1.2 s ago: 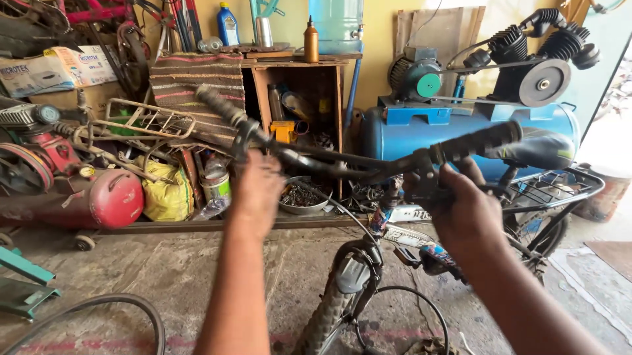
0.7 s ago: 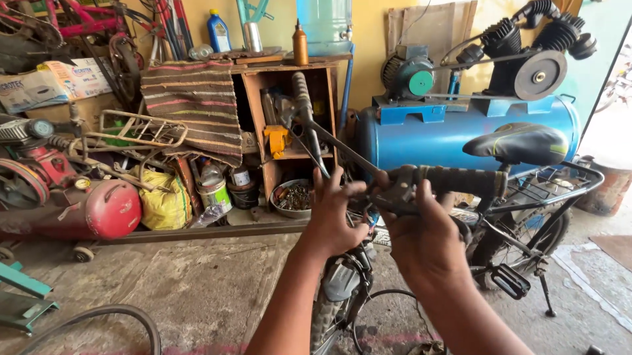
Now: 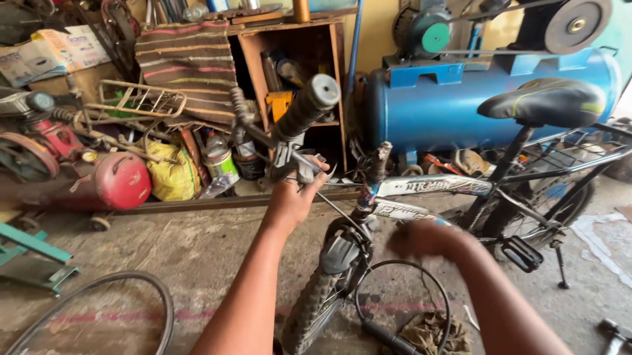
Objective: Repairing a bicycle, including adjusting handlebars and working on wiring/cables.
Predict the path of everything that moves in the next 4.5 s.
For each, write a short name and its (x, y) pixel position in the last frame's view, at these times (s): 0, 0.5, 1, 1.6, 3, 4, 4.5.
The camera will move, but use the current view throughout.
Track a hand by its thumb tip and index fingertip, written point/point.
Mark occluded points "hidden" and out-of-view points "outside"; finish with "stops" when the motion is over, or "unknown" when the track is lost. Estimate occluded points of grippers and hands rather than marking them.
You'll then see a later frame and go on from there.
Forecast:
black bicycle handlebar: (276, 146) (286, 137) (257, 144) (314, 146) (335, 123) (343, 128) (330, 122)
small black and white bicycle: (434, 212) (427, 210) (415, 217) stops
left hand: (325, 175)/(320, 170) (329, 174)/(327, 172) (291, 189)/(282, 190) (305, 158)/(289, 167) (347, 143)/(332, 156) (347, 174)/(333, 165) (335, 165)/(326, 164)
right hand: (389, 248)/(388, 247) (278, 309)/(292, 283) outside/(282, 348) (396, 231)/(390, 193) (350, 177)/(341, 136) (340, 157)/(344, 128) (358, 181)/(355, 163)

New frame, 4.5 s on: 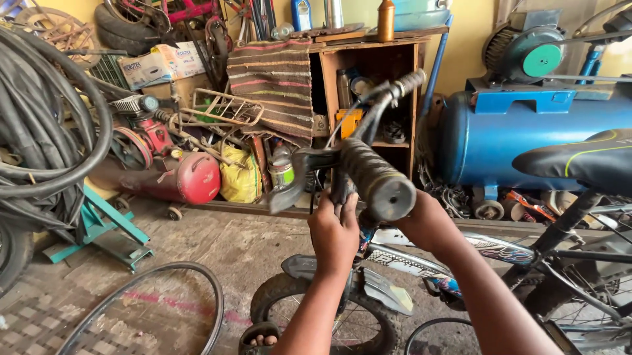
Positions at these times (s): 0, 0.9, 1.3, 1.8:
right hand: (385, 216)/(388, 195) (389, 215)/(389, 202) (385, 211)/(384, 204) (399, 215)/(389, 212)

